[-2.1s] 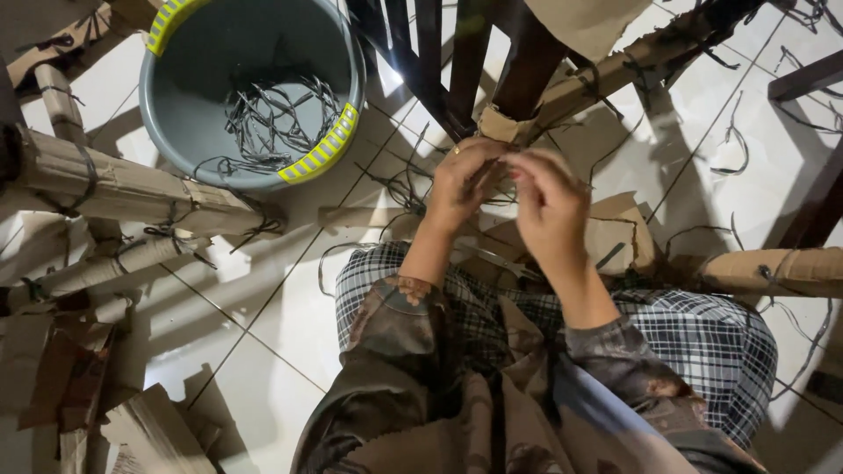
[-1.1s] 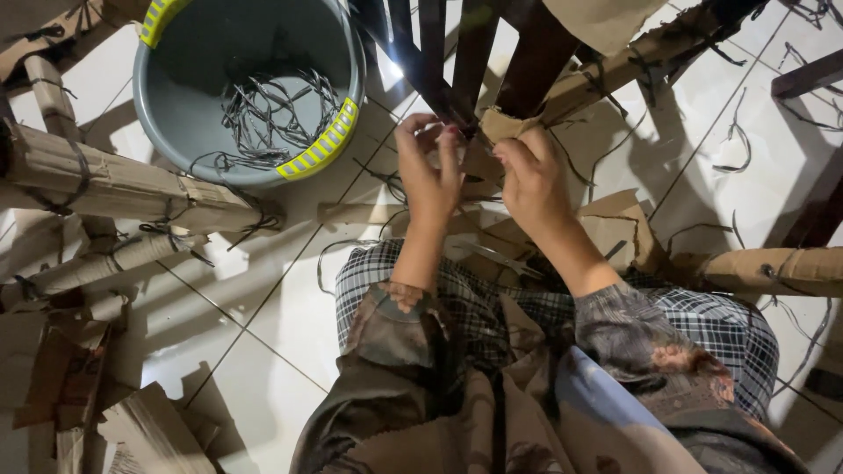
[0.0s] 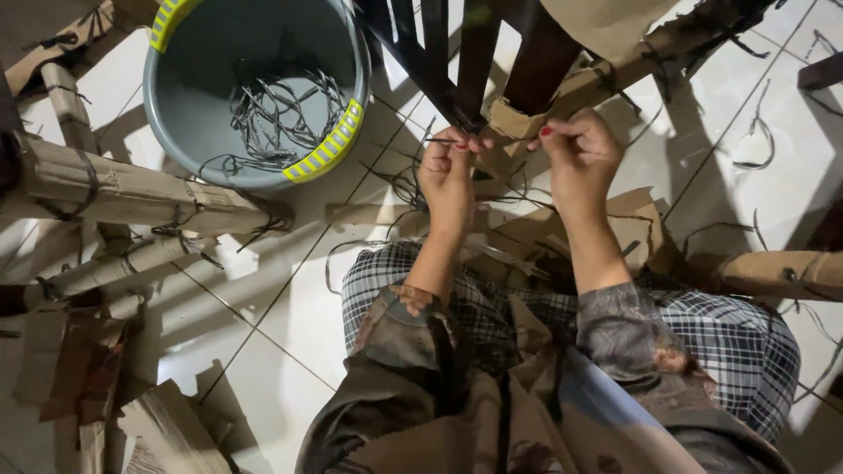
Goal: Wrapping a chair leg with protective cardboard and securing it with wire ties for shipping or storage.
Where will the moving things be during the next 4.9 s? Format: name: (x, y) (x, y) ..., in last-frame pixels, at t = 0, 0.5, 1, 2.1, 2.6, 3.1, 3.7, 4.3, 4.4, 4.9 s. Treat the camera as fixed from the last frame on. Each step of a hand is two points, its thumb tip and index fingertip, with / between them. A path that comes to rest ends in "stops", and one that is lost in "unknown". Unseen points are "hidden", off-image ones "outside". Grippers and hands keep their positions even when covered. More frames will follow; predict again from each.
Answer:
black plastic tie: (501, 141) (514, 146) (528, 144) (525, 147) (521, 155) (520, 150) (517, 147) (519, 137) stops
left hand: (460, 135)/(465, 141) (518, 165)/(503, 139) (523, 155)/(528, 150) (518, 145)/(520, 143) (514, 163)/(515, 135) (514, 154)/(489, 118) (500, 141)/(480, 144) (555, 345)/(560, 341) (572, 424)/(587, 411) (542, 383)/(555, 389)
right hand: (545, 124)/(550, 131) (536, 126)/(544, 129) (530, 125)/(540, 126) (532, 155)/(522, 158) (528, 163)/(521, 162) (527, 152)/(524, 145) (543, 147)/(539, 149) (556, 236)/(559, 249) (562, 217)/(574, 235) (531, 230)/(513, 227)

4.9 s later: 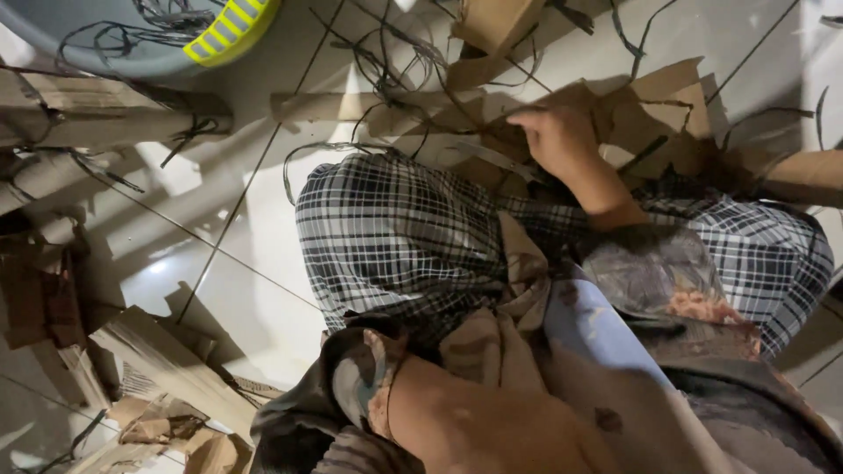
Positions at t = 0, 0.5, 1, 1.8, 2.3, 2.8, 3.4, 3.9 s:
black plastic tie: hidden (481, 125) (570, 107) (658, 118) (625, 148) stops
black plastic tie: (619, 29) (619, 29) (619, 29) (619, 29) (603, 27) (677, 268) (556, 166) (532, 176)
left hand: (527, 425)/(544, 421) (494, 424)/(507, 441) outside (599, 402)/(620, 407) (568, 383)/(604, 379) (574, 166)/(592, 176) (551, 107)/(547, 133) (491, 86)/(504, 112)
right hand: (530, 127)/(508, 123) (492, 137)/(490, 120) (590, 115)/(586, 110) (649, 154)/(622, 146) (601, 53)/(593, 57) (635, 186)/(614, 179) (536, 138)/(538, 113) (568, 159)/(553, 128)

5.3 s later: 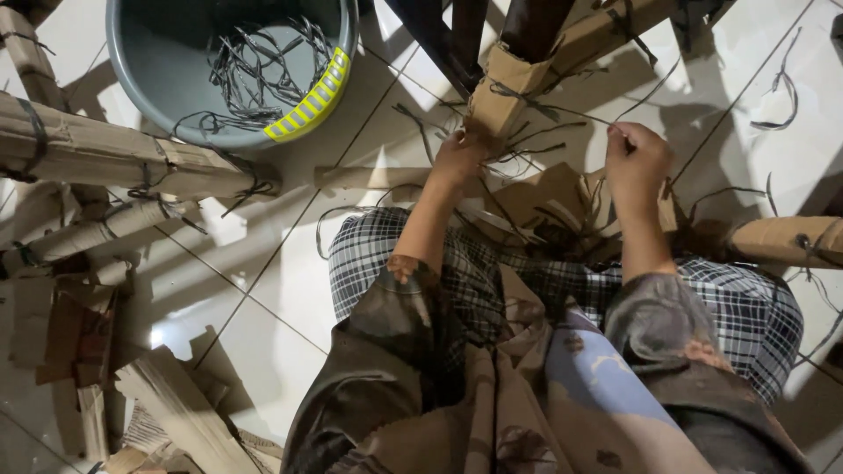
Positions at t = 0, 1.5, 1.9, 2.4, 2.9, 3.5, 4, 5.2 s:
black plastic tie: (560, 112) (477, 132) (504, 143) (500, 152) (515, 144) (492, 131) stops
left hand: (487, 152)/(462, 135) (450, 151)/(454, 154) (506, 149)/(512, 140) (513, 157)/(521, 139) (509, 142)/(517, 146) (490, 131)/(490, 132) (490, 140)/(480, 119) (449, 123)/(456, 133)
right hand: (614, 129)/(611, 125) (516, 143)/(502, 131) (514, 148)/(514, 135) (501, 168)/(490, 157) (530, 140)/(511, 129) (510, 136)/(498, 134) (519, 143)/(507, 137) (533, 121)/(526, 128)

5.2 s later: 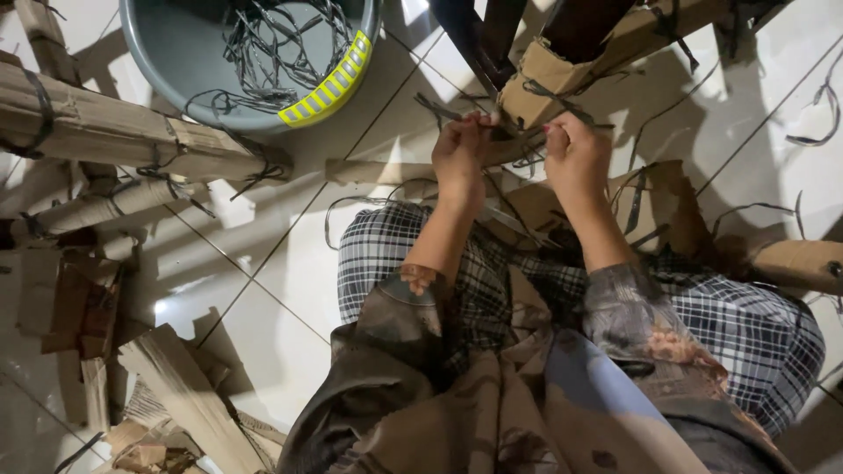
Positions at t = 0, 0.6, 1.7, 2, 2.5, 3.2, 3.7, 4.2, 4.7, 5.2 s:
black plastic tie: (516, 133) (521, 131) (531, 144) (527, 138) (531, 137) (529, 134) (532, 136) (532, 134) (531, 138) (528, 140)
left hand: (468, 121)/(474, 133) (504, 130)/(495, 129) (530, 138)/(531, 125) (540, 149)/(541, 136) (527, 134)/(528, 128) (526, 146)/(524, 134) (527, 153)/(516, 131) (530, 148)/(521, 128) (526, 138)/(505, 119) (523, 137)/(496, 118)
right hand: (555, 126)/(547, 132) (549, 123)/(542, 130) (543, 154)/(542, 154) (531, 141)/(534, 141) (540, 144)/(537, 141) (525, 137)/(520, 147) (537, 152)/(535, 137) (544, 150)/(530, 128) (534, 149)/(531, 146) (538, 148)/(536, 141)

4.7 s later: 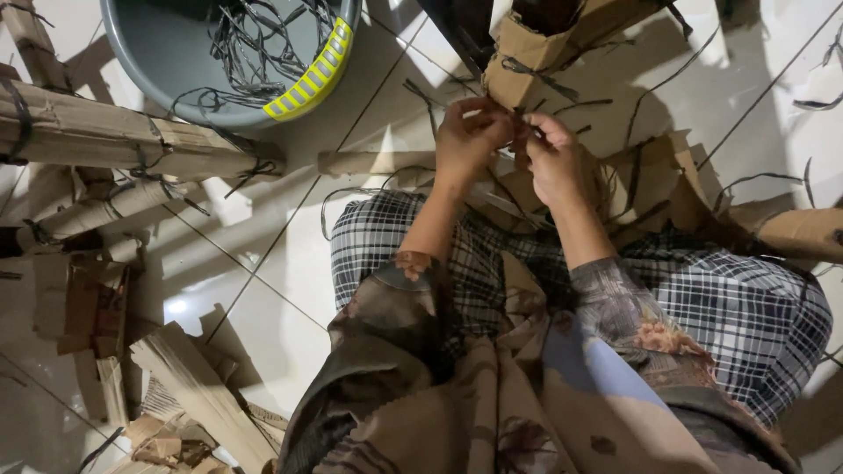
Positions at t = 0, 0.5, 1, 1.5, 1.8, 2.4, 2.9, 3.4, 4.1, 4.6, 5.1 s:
black plastic tie: (582, 104) (582, 104) (582, 104) (582, 104) (582, 104) (582, 104) (582, 104) (553, 144) (543, 159) (538, 160) (523, 167)
left hand: (509, 119)/(487, 100) (506, 118)/(480, 100) (507, 127)/(501, 110) (515, 127)/(514, 113) (512, 121)/(507, 112) (491, 173)/(474, 149) (512, 216)/(494, 198) (519, 206)/(506, 178) (538, 195)/(512, 155) (550, 148)/(545, 152) (512, 172)/(517, 183)
right hand: (521, 129)/(517, 127) (525, 128)/(523, 122) (517, 125)/(516, 121) (525, 123)/(516, 116) (524, 125)/(520, 116) (596, 173)/(593, 157) (536, 153)/(555, 152) (526, 182)/(532, 182) (553, 167)/(565, 163) (538, 157)/(546, 147) (525, 183)/(530, 160)

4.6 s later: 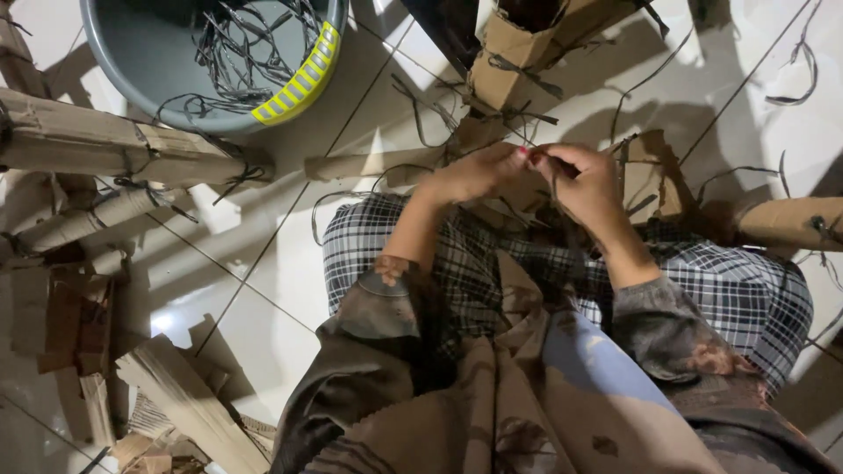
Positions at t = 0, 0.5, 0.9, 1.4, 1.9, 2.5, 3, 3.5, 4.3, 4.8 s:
black plastic tie: (533, 154) (519, 161) (526, 161) (576, 99) (548, 104) (480, 105) (468, 116) (461, 135) (505, 148) (498, 147)
left hand: (542, 144)/(537, 150) (505, 171)/(510, 181) (483, 162)/(491, 173) (471, 145)/(481, 129) (493, 131)/(494, 131) (440, 114)/(441, 71) (437, 142)/(428, 145) (437, 169)/(432, 164) (495, 148)/(508, 142) (488, 149)/(498, 152)
right hand: (531, 154)/(538, 144) (518, 180)/(522, 158) (550, 172)/(550, 164) (652, 139)/(645, 134) (588, 114)/(590, 106) (513, 96)/(517, 102) (505, 144)/(515, 145) (470, 123)/(496, 125) (499, 163)/(498, 169) (498, 159)/(494, 153)

